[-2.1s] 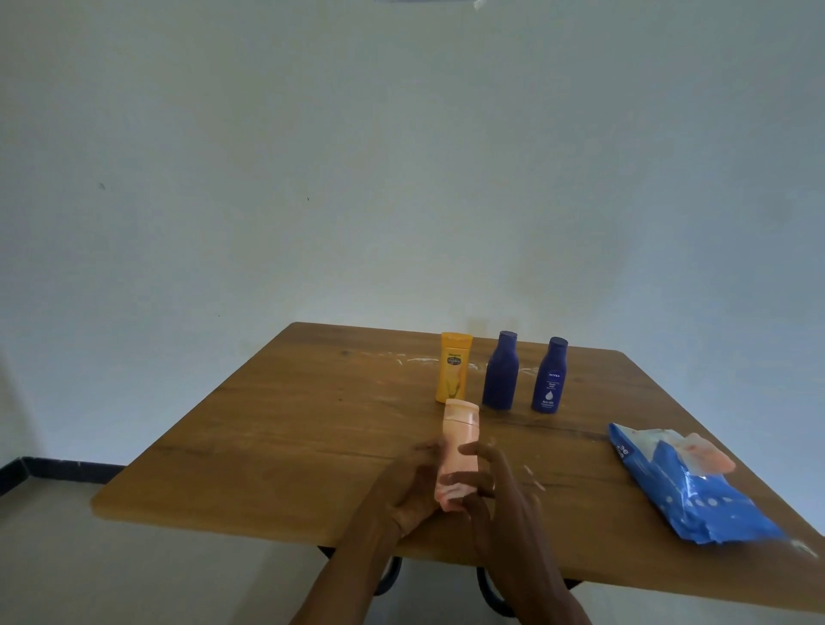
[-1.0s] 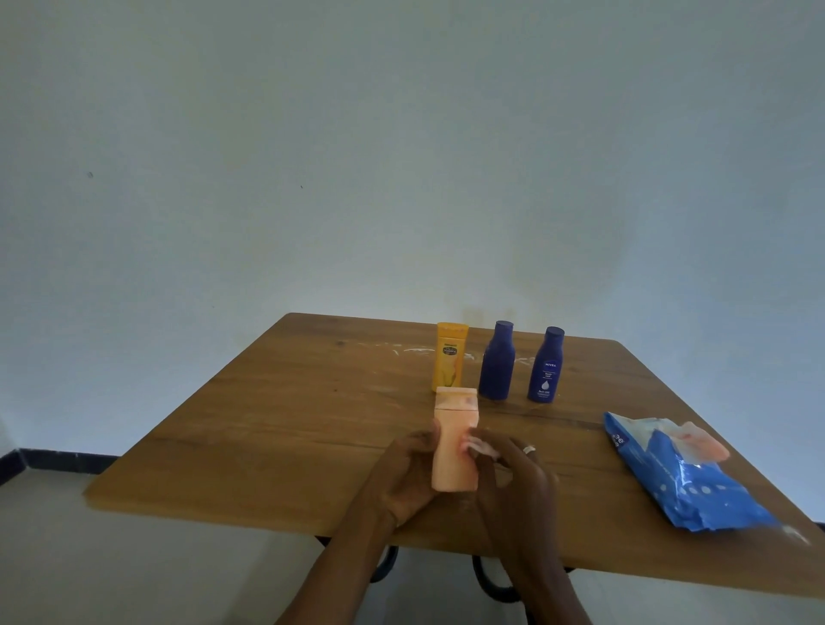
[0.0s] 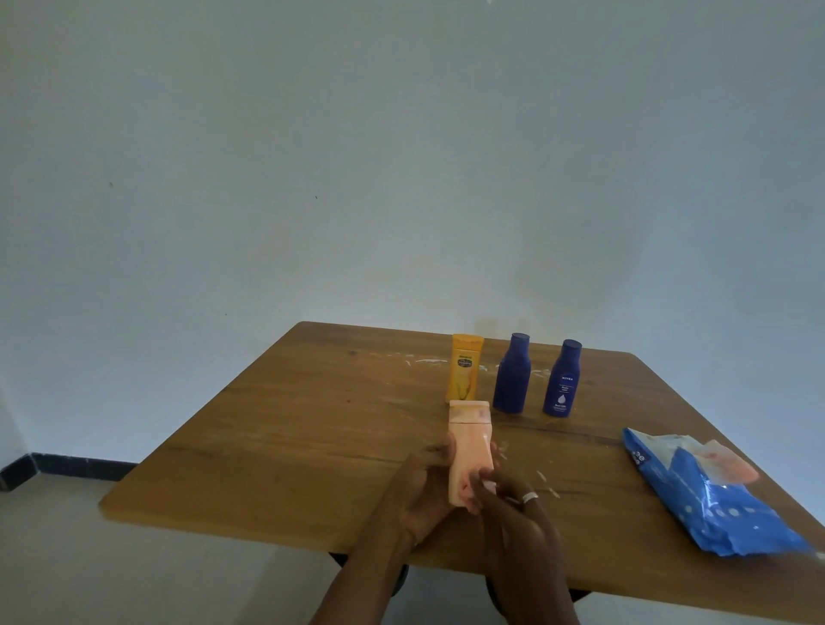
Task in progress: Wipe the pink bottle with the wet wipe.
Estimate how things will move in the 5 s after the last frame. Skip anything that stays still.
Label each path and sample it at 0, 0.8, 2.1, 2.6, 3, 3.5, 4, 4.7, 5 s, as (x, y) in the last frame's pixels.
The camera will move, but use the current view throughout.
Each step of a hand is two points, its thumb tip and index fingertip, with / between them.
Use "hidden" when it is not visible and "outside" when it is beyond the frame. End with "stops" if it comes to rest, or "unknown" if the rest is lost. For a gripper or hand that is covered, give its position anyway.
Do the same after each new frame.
pink bottle: (470, 452) (477, 456) (466, 449) (468, 452) (479, 461) (468, 456) (473, 455) (482, 463) (484, 467)
pink wet wipe: (474, 487) (499, 423) (491, 479) (489, 448) (499, 442) (464, 511) (500, 477) (502, 427) (507, 418)
left hand: (457, 443)/(478, 443) (466, 451)/(482, 446) (451, 433)/(470, 435) (456, 447)/(476, 439) (465, 451)/(483, 446) (459, 444)/(472, 446) (462, 444)/(480, 441) (483, 452)/(493, 454) (475, 451)/(495, 457)
right hand: (471, 526)/(464, 484) (502, 427)/(504, 411) (488, 485)/(488, 473) (489, 451)/(490, 443) (494, 445)/(497, 436) (463, 509)/(461, 490) (501, 476)/(501, 475) (501, 434)/(506, 417) (506, 417)/(509, 404)

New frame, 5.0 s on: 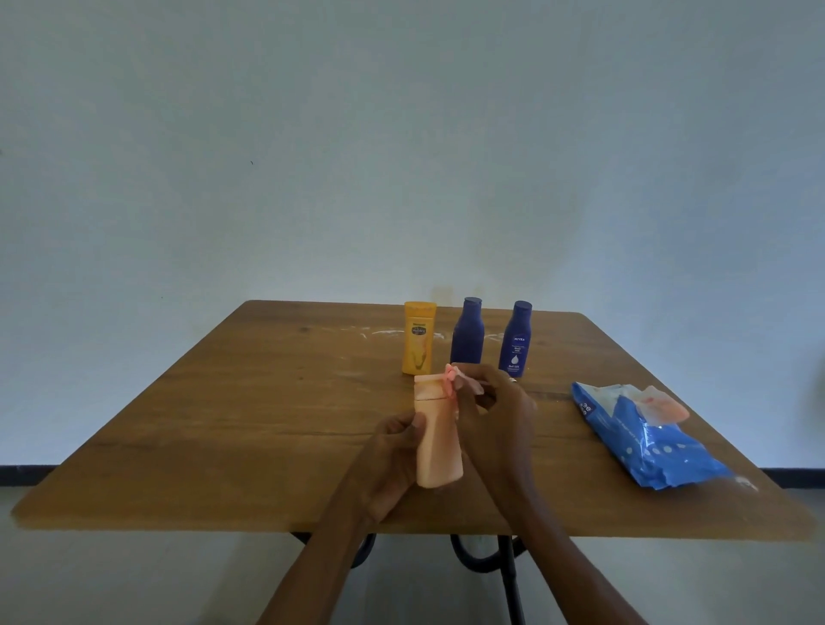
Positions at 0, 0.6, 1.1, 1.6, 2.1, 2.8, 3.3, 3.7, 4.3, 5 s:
pink bottle: (437, 430) (438, 431) (445, 439) (444, 438) (437, 429) (426, 424) (406, 419) (415, 410) (428, 418) (429, 422)
pink wet wipe: (458, 380) (465, 383) (459, 390) (468, 391) (460, 454) (435, 473) (432, 465) (450, 442) (450, 409) (442, 395)
left hand: (427, 416)/(447, 420) (436, 422)/(451, 420) (445, 435)/(453, 415) (444, 431)/(451, 418) (431, 426)/(443, 416) (418, 419)/(424, 413) (424, 408)/(415, 400) (387, 391)/(416, 392) (411, 411)/(429, 405) (413, 414)/(433, 407)
right hand: (457, 380)/(459, 367) (462, 382)/(465, 366) (467, 386)/(458, 373) (469, 395)/(465, 381) (457, 454)/(457, 451) (432, 477)/(432, 458) (430, 468)/(428, 455) (448, 451)/(447, 430) (449, 416)/(450, 399) (446, 409)/(445, 388)

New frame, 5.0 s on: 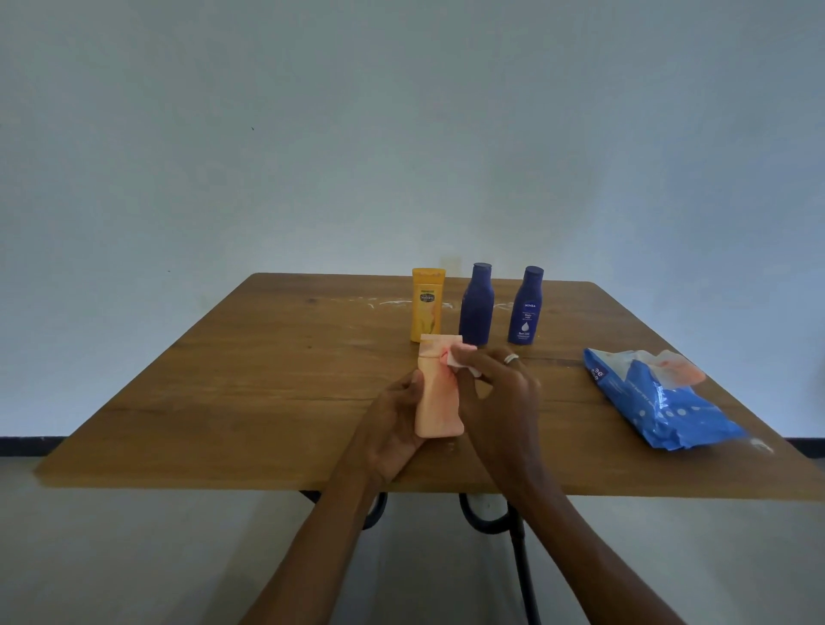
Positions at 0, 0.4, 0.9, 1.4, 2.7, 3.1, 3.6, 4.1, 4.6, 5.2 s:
pink wet wipe: (452, 358) (462, 354) (418, 403) (424, 395) (428, 383) (458, 356) (466, 336) (475, 340) (476, 340) (464, 386)
left hand: (423, 378)/(443, 372) (423, 376)/(443, 371) (416, 376)/(437, 371) (417, 378)/(439, 379) (422, 381)/(439, 372) (418, 372)/(438, 369) (426, 370)/(444, 364) (436, 374)/(458, 366) (439, 374)/(458, 365) (412, 368)/(433, 364)
right hand: (457, 371)/(456, 351) (465, 364)/(466, 346) (420, 421)/(419, 398) (427, 407)/(423, 387) (426, 388)/(429, 370) (457, 354)/(461, 338) (463, 331)/(457, 321) (477, 326)/(463, 320) (477, 330)/(464, 323) (456, 379)/(457, 375)

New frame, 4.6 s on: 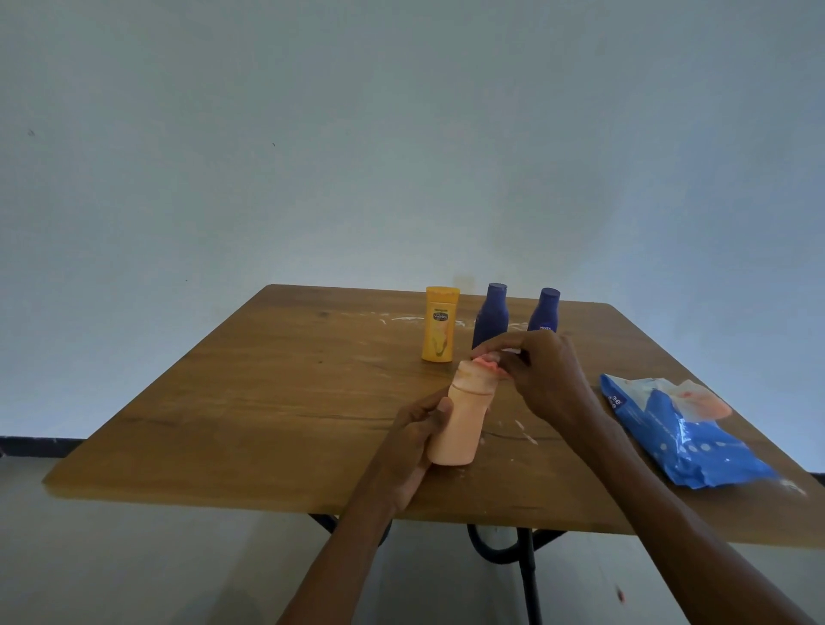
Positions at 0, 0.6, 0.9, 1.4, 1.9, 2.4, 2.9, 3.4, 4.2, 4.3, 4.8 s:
pink bottle: (464, 412) (444, 400) (450, 405) (442, 403) (425, 392) (429, 396) (435, 394) (440, 395) (460, 376) (460, 373) (452, 382)
pink wet wipe: (490, 363) (477, 411) (485, 424) (479, 440) (457, 442) (458, 449) (442, 432) (453, 396) (444, 389) (444, 388) (457, 387)
left hand: (452, 397)/(471, 388) (424, 389)/(445, 385) (431, 391)/(448, 389) (428, 391)/(450, 381) (420, 385)/(425, 370) (424, 390)/(427, 375) (436, 404)/(434, 372) (442, 402)/(441, 375) (457, 407)/(455, 388) stops
right hand: (492, 353)/(478, 345) (469, 403)/(470, 399) (477, 415)/(474, 410) (473, 428)/(470, 426) (458, 432)/(471, 422) (446, 452)/(453, 433) (447, 453)/(444, 430) (457, 403)/(463, 380) (449, 400)/(453, 374) (450, 399)/(454, 374) (449, 396)/(462, 369)

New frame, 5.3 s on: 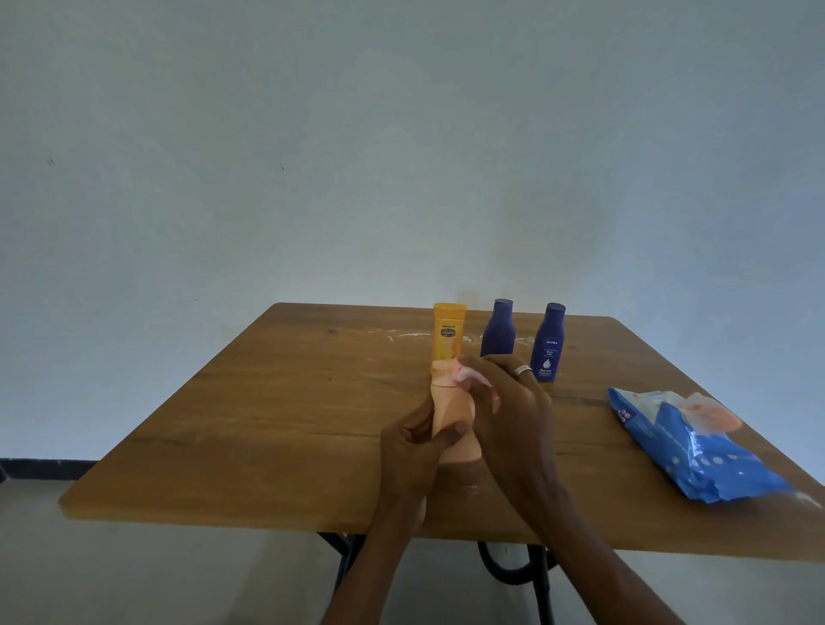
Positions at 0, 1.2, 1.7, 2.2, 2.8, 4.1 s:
pink wet wipe: (469, 378) (488, 418) (487, 420) (467, 468) (492, 401) (496, 448)
left hand: (464, 422)/(453, 396) (461, 429)/(450, 401) (459, 426)/(450, 399) (445, 418)/(436, 394) (459, 424)/(447, 400) (440, 415)/(428, 390)
right hand: (461, 390)/(462, 366) (484, 409)/(479, 405) (480, 414)/(479, 408) (465, 451)/(467, 452) (488, 398)/(488, 391) (486, 444)/(487, 439)

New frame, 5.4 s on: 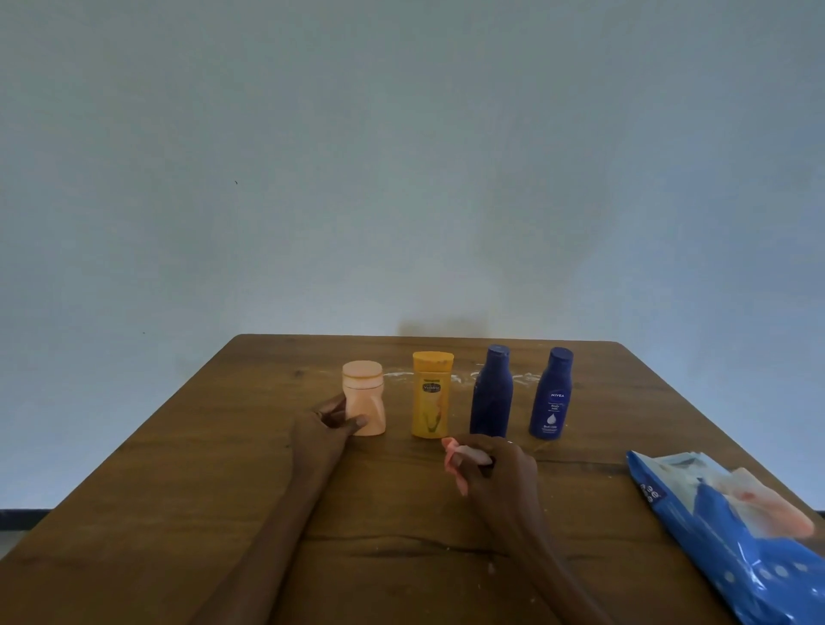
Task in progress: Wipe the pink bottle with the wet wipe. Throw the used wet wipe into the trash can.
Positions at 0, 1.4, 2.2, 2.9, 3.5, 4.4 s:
pink wet wipe: (459, 459) (479, 476) (522, 353) (244, 404) outside outside
left hand: (365, 421)/(342, 396) (343, 421)/(321, 412) (425, 364)/(416, 355) (142, 476)/(133, 460) outside outside
right hand: (452, 454)/(449, 438) (472, 467)/(466, 463) (526, 346)/(510, 358) (269, 405)/(245, 417) outside outside

